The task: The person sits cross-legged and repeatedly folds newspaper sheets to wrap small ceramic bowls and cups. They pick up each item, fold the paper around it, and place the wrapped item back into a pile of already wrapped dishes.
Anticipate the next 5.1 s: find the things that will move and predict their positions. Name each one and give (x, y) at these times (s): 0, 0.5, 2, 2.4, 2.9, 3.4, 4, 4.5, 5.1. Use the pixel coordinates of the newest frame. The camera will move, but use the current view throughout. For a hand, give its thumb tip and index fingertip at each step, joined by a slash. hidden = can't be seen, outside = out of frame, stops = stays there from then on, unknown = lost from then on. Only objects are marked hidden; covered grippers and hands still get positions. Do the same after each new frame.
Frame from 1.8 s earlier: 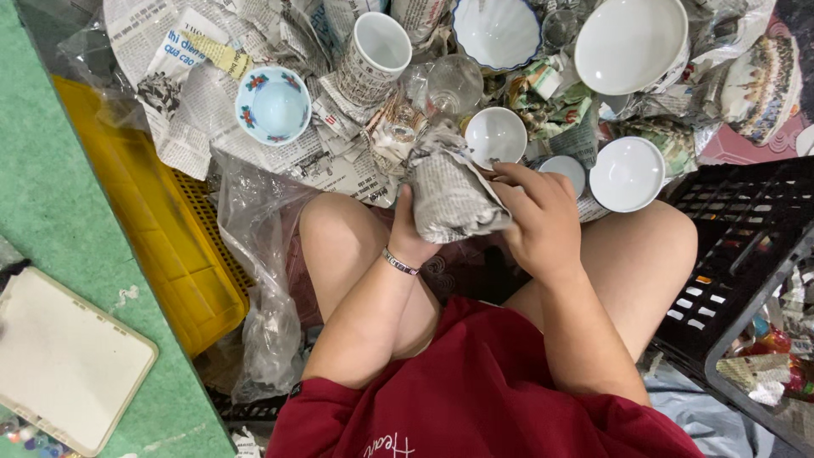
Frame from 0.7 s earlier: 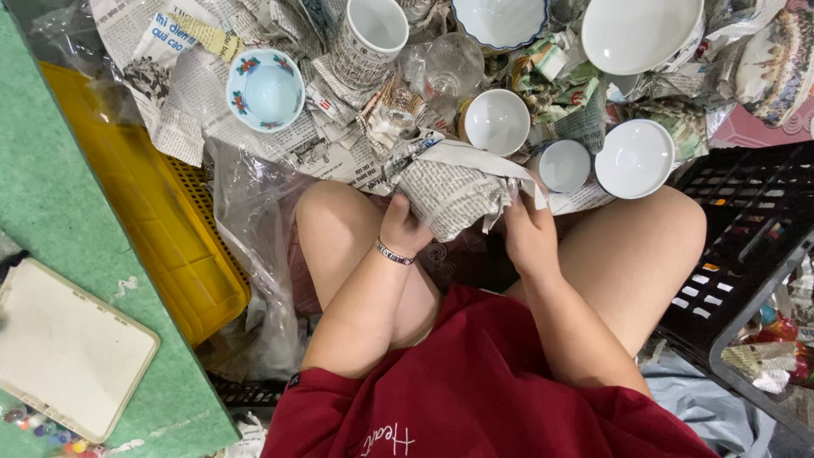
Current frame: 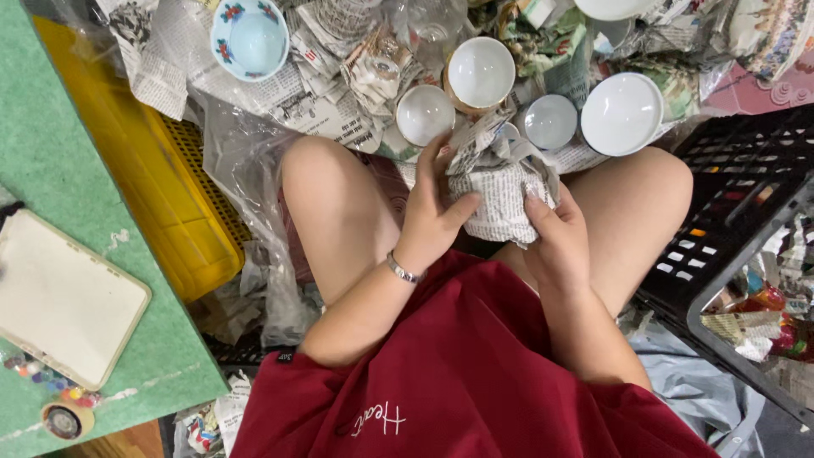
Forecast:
cream ceramic cup: hidden (496, 236) (250, 36) (255, 44) (263, 55) (271, 68) (271, 68) hidden hidden
newspaper sheet with blue headline: (499, 184) (517, 218) (580, 203) (574, 212) (570, 197) (550, 220) (480, 265) (395, 235) (404, 283)
left hand: (482, 198)/(444, 133) (452, 216)/(481, 198) (269, 74)/(212, 0) (255, 30)/outside (287, 20)/outside (382, 141)/(346, 86) (450, 229)/(449, 205) (344, 259)/(342, 252) (337, 290)/(344, 280)
right hand: (532, 199)/(527, 169) (580, 220)/(579, 237) (691, 198)/(685, 178) (684, 195)/(684, 180) (679, 193)/(677, 180) (662, 197)/(655, 183) (516, 234)/(589, 151) (448, 212)/(443, 209) (455, 233)/(444, 232)

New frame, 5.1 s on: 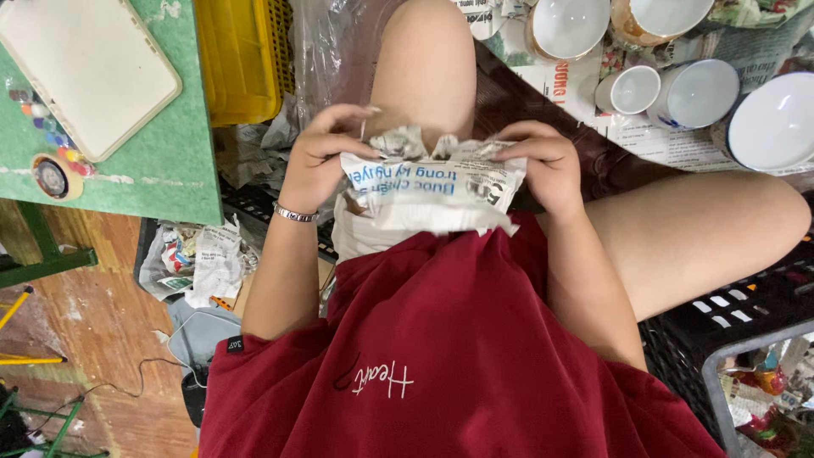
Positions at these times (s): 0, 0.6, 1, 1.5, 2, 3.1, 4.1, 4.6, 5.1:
newspaper sheet with blue headline: (432, 186) (441, 168) (446, 173) (444, 149) (447, 151) (435, 144) (441, 132) (458, 144) (458, 158)
left hand: (363, 158)/(376, 149) (376, 177)/(362, 126) (362, 186)/(364, 136) (392, 163)/(387, 139) (355, 146)/(333, 131) (382, 129)/(360, 86) (447, 160)/(440, 112) (455, 160)/(452, 105) (489, 192)/(492, 145)
right hand: (505, 162)/(497, 154) (506, 138)/(506, 137) (514, 135)/(514, 135) (525, 129)/(526, 128) (525, 131)/(525, 129) (499, 146)/(535, 102) (518, 153)/(509, 139) (502, 151)/(512, 114) (498, 151)/(502, 116)

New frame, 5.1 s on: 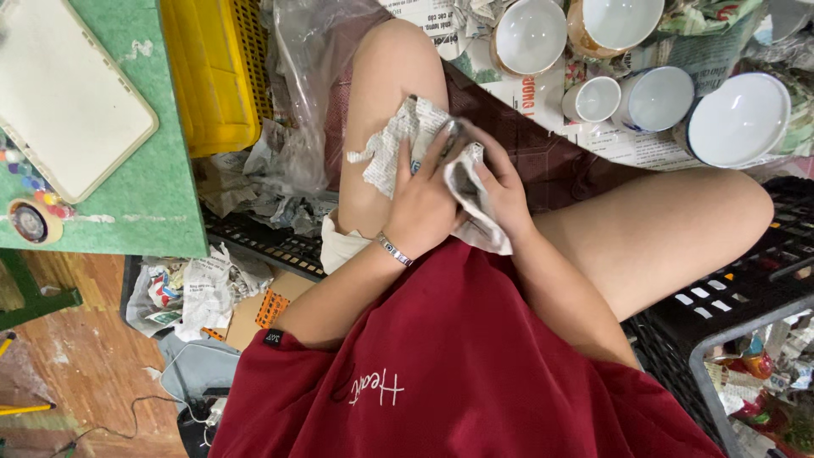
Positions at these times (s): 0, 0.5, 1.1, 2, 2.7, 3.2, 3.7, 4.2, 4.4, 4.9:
newspaper sheet with blue headline: (439, 172) (469, 170) (485, 211) (523, 163) (521, 172) (520, 153) (519, 173) (519, 172) (518, 184) (516, 165)
left hand: (470, 203)/(470, 158) (442, 180)/(434, 149) (462, 202)/(458, 184) (497, 160)/(503, 144) (501, 176)/(509, 151) (500, 161)/(498, 148) (514, 188)/(519, 154) (502, 180)/(505, 181) (492, 168)/(511, 172) (507, 174)/(511, 139)
right hand: (476, 162)/(477, 130) (502, 147)/(527, 131) (489, 231)/(505, 169) (546, 178)/(551, 149) (565, 173)/(572, 134) (545, 162)/(548, 148) (553, 173)/(558, 153) (520, 172)/(518, 157) (526, 177)/(523, 160) (548, 169)/(548, 114)

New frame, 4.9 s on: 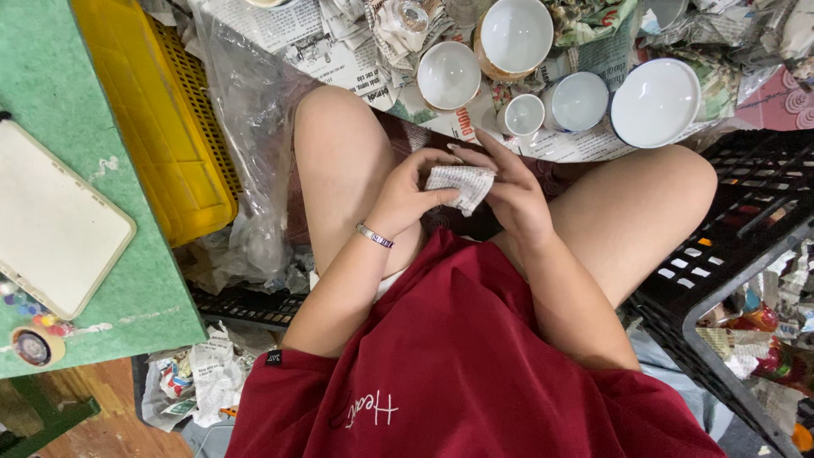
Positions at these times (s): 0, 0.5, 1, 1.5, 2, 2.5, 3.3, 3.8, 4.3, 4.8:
newspaper sheet with blue headline: (460, 186) (462, 181) (434, 174) (355, 34) (389, 3) (399, 11) (382, 13) (393, 15) outside outside
small clear glass: (411, 17) (411, 17) (411, 17) outside outside outside (391, 8) outside stops
left hand: (456, 195)/(451, 163) (460, 200)/(452, 144) (406, 166)/(410, 150) (314, 13)/(328, 2) outside/(357, 2) outside/(360, 2) outside (360, 13)/outside outside outside
right hand: (486, 184)/(476, 135) (466, 185)/(469, 167) (443, 175)/(442, 156) (408, 20)/outside outside outside outside (407, 165)/(400, 145) (503, 136)/(504, 125) (513, 142)/(514, 124)

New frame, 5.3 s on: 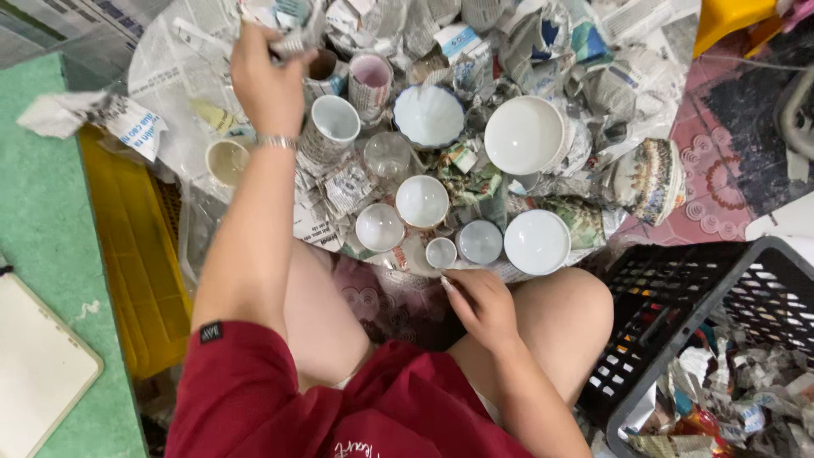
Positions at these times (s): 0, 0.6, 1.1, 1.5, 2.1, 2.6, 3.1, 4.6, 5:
newspaper sheet with red headline and blue panel: (285, 23) (466, 183) (463, 184) (459, 185) (448, 194) (450, 182) (442, 185) (436, 183) (436, 183)
left hand: (314, 60)/(279, 46) (430, 206)/(433, 193) (437, 185)/(438, 154) (434, 187)/(439, 161) (423, 188)/(421, 152) (414, 168)/(427, 151) (391, 162)/(424, 151) (375, 185)/(404, 140) (354, 168)/(399, 145)
right hand: (450, 289)/(448, 274) (471, 187)/(487, 144) (468, 181)/(485, 147) (478, 181)/(475, 150) (481, 196)/(482, 165) (489, 172)/(487, 146) (493, 173)/(484, 151) (477, 188)/(482, 189) (488, 198)/(484, 179)

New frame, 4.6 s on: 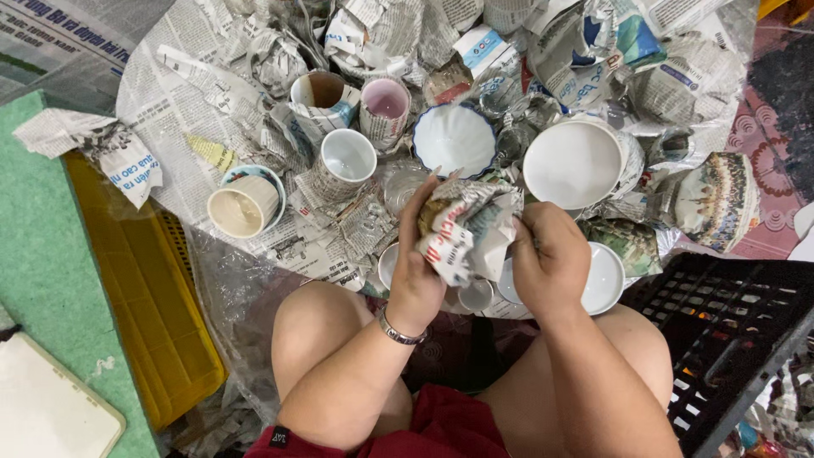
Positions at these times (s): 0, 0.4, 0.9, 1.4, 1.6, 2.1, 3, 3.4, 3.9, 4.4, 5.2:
newspaper sheet with red headline and blue panel: (471, 229) (467, 221) (449, 206) (460, 203) (455, 204) (466, 205) (469, 195) (466, 193) (325, 153) (263, 165) (269, 150)
white bowl with teal center: hidden hidden hidden (421, 205) (401, 203) (413, 223) (455, 244) (457, 244) (568, 197) (534, 187) (466, 136)
left hand: (406, 251)/(430, 181) (374, 213)/(423, 183) (364, 209)/(403, 179) (352, 207)/(388, 179) (330, 209)/(361, 178) (338, 211)/(374, 184) (389, 212)/(415, 192) (390, 210)/(416, 190) (268, 231)/(267, 199) (249, 249)/(225, 223) (238, 236)/(227, 209)
right hand: (515, 225)/(522, 228) (526, 231)/(521, 210) (491, 263)/(523, 257) (512, 245)/(503, 236) (515, 281)/(506, 266) (488, 249)/(482, 223) (473, 247)/(472, 252) (483, 242)/(482, 256) (568, 214)/(543, 222) (545, 208)/(519, 225) (496, 108)/(519, 124)

